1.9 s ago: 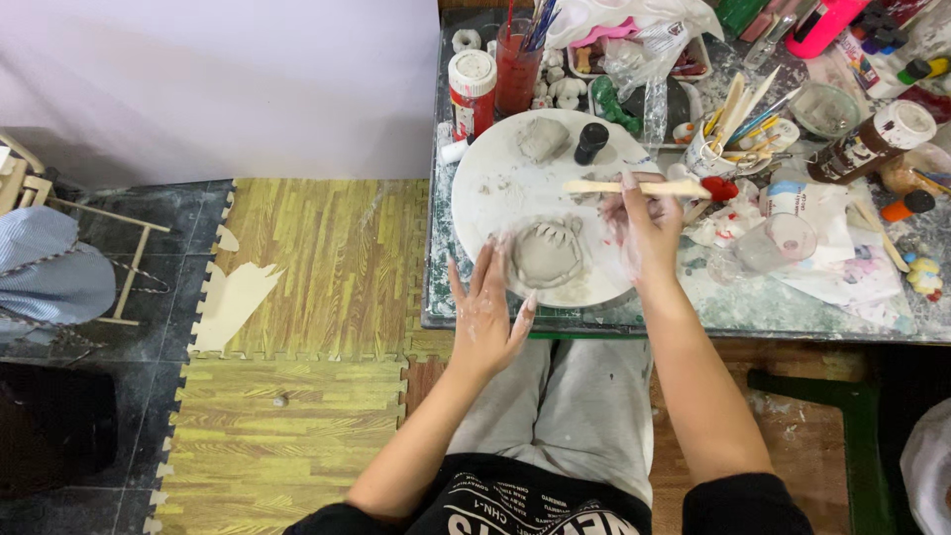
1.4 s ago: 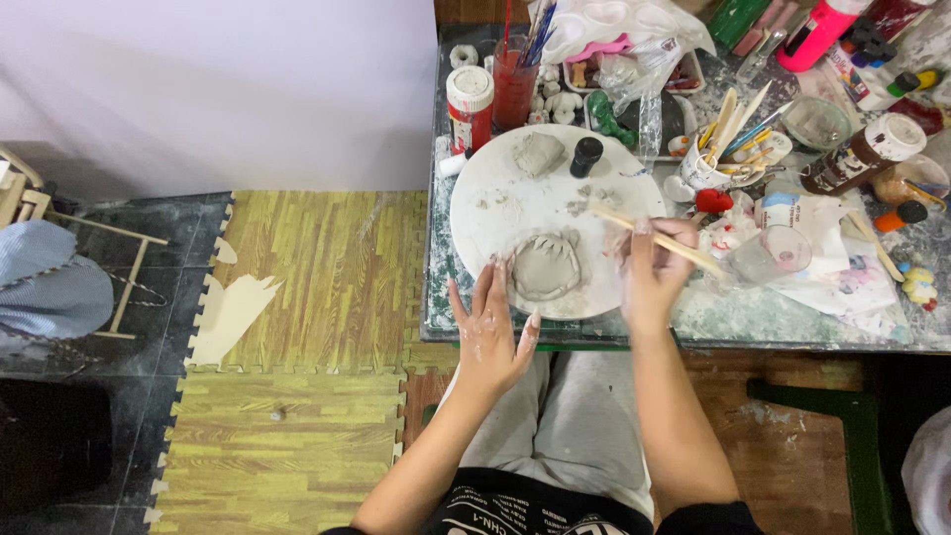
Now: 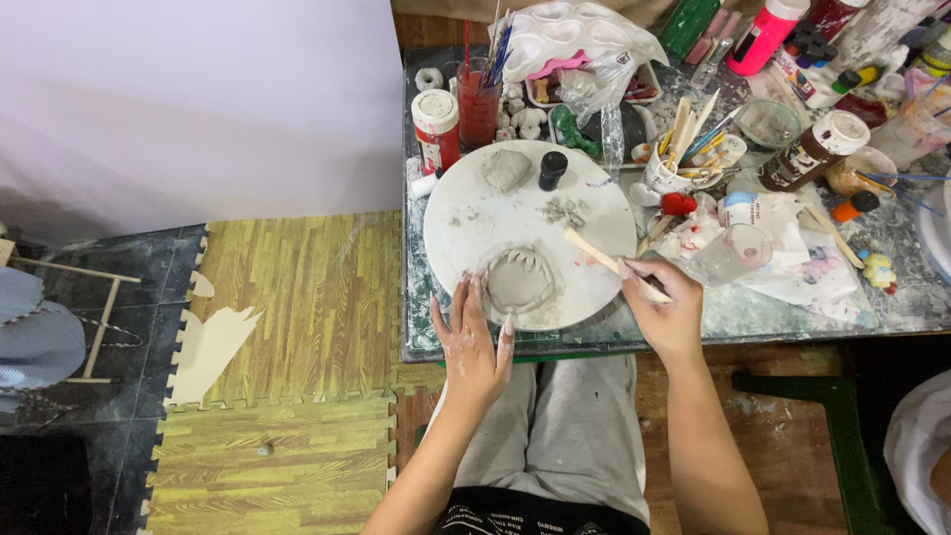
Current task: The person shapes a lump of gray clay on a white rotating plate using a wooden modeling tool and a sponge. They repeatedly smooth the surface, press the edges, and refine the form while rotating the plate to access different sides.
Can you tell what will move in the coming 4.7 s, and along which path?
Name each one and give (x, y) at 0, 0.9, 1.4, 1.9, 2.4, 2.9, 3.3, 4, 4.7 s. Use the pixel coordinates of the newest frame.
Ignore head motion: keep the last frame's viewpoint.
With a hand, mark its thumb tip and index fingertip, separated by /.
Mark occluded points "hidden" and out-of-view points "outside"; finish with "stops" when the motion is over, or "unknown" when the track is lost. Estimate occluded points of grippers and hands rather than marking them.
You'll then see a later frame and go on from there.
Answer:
wooden modeling tool: (615, 266) (550, 256) stops
yellow sponge: hidden hidden hidden (589, 204) (625, 213) (663, 239) (551, 306) (528, 310) (522, 305)
white rotating plate: (529, 235) (529, 235) (514, 236) (491, 251) (510, 243) stops
left hand: (509, 324)/(473, 279) (481, 311)/(451, 270) (435, 283)/(400, 258) (396, 286)/(358, 261) (422, 265)/(399, 238) (492, 341)/(466, 267) (513, 338)/(484, 263) (524, 336)/(490, 262) (527, 336)/(489, 259)
right hand: (626, 278)/(627, 264) (662, 294)/(663, 270) (609, 254)/(606, 232) (603, 226)/(611, 208) (599, 204)/(612, 192) (682, 235)/(665, 220) (564, 306)/(553, 279) (562, 322)/(535, 307) (561, 314)/(537, 304)

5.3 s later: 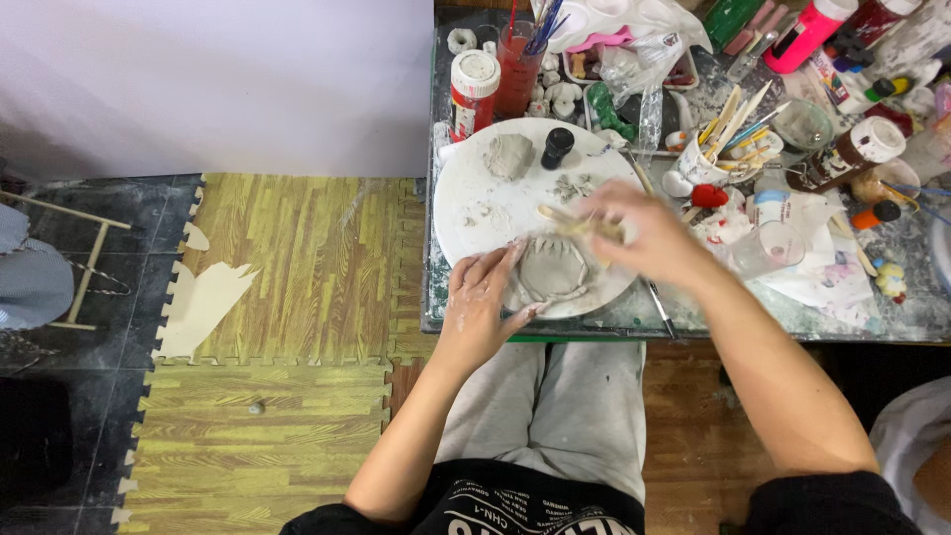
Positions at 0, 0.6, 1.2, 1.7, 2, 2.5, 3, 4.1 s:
wooden modeling tool: (566, 221) (566, 221) (608, 230) (658, 220) (659, 247) (688, 280) (705, 276) (647, 262)
yellow sponge: (597, 230) (644, 180) (660, 167) stops
gray clay dish: (551, 267) (551, 267) (551, 267) (551, 267) (551, 267) (577, 263) (571, 267) (584, 269)
left hand: (534, 313)/(517, 242) (531, 305)/(516, 240) (531, 309)/(523, 228) (535, 304)/(516, 223) (538, 315)/(521, 232) (559, 314)/(528, 244) (555, 229)/(562, 203) (581, 239)/(581, 215)
right hand: (591, 244)/(573, 224) (630, 204)/(636, 177) (623, 257)/(616, 230) (661, 243)/(657, 228) (665, 250)/(668, 247) (691, 280)/(680, 272) (704, 289)/(682, 264) (609, 262)/(616, 254)

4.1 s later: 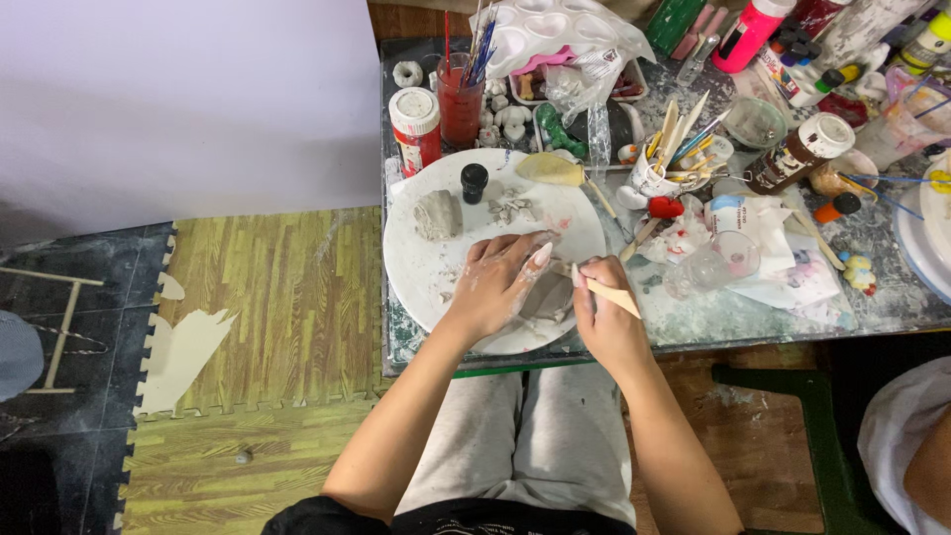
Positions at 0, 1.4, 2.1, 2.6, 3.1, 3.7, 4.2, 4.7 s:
wooden modeling tool: (600, 288) (601, 272) (601, 270) (664, 274) (617, 222) (604, 235) stops
gray clay dish: (548, 293) (554, 284) (554, 283) (559, 260) (564, 244) (558, 252) stops
left hand: (545, 261)/(546, 234) (544, 249)/(546, 230) (547, 250)/(544, 229) (542, 234)/(547, 206) (553, 209)/(549, 191) (555, 215)/(545, 195) (552, 216)/(547, 188) (548, 220)/(541, 199)
right hand: (578, 279)/(584, 271) (582, 266)/(589, 256) (581, 267)/(587, 260) (644, 257)/(652, 255) (593, 220)/(597, 219) (585, 236)/(591, 228) stops

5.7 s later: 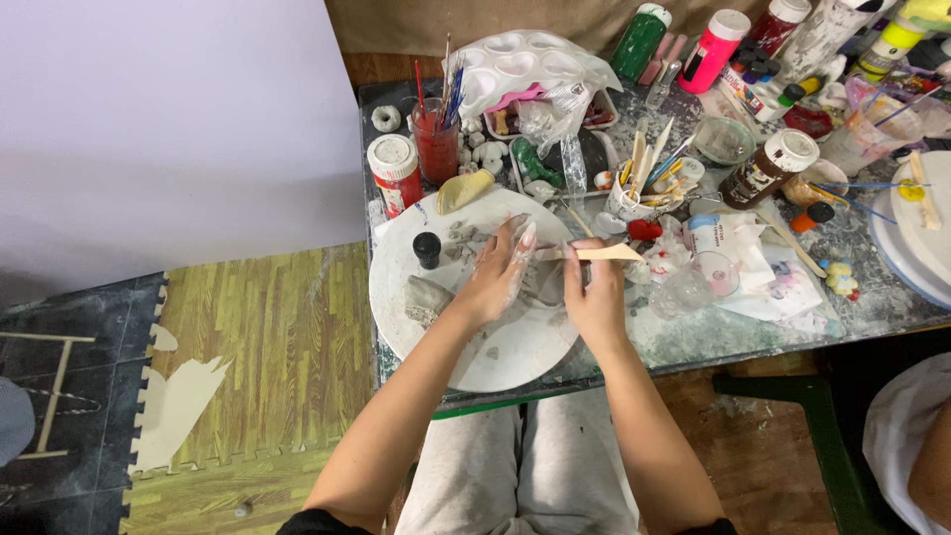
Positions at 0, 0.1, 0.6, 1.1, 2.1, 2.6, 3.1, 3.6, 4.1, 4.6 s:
wooden modeling tool: (588, 254) (593, 251) (592, 253) (597, 248) (655, 253) (590, 302) (616, 294) (604, 274) (569, 303) (559, 296)
left hand: (530, 238)/(517, 217) (530, 239)/(518, 217) (531, 237)/(508, 216) (520, 237)/(513, 214) (542, 256)/(534, 233) (553, 271)/(549, 232) (557, 258)/(546, 229) (555, 254)/(537, 214) (553, 253)/(544, 218) (557, 240)/(540, 206)
right hand: (571, 255)/(579, 248) (573, 254)/(580, 246) (571, 257)/(576, 247) (571, 253)/(575, 244) (629, 242)/(632, 242) (576, 284)/(576, 279) (594, 266)/(596, 258) (566, 251)/(593, 248) (556, 296)/(566, 275) (541, 299)/(560, 264)

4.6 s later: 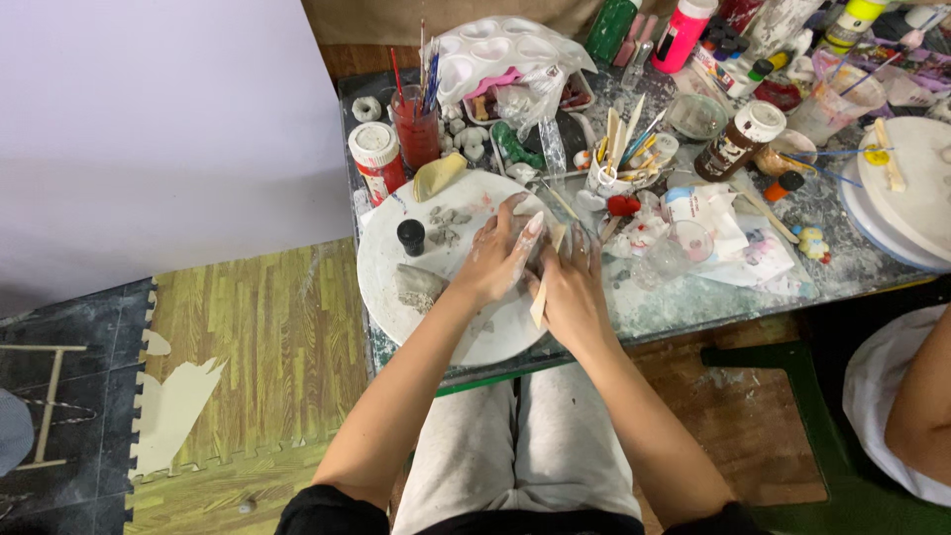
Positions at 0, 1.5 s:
wooden modeling tool: (547, 278) (595, 240)
gray clay dish: (535, 242) (533, 270)
right hand: (529, 281)/(546, 246) (561, 245)/(575, 245)

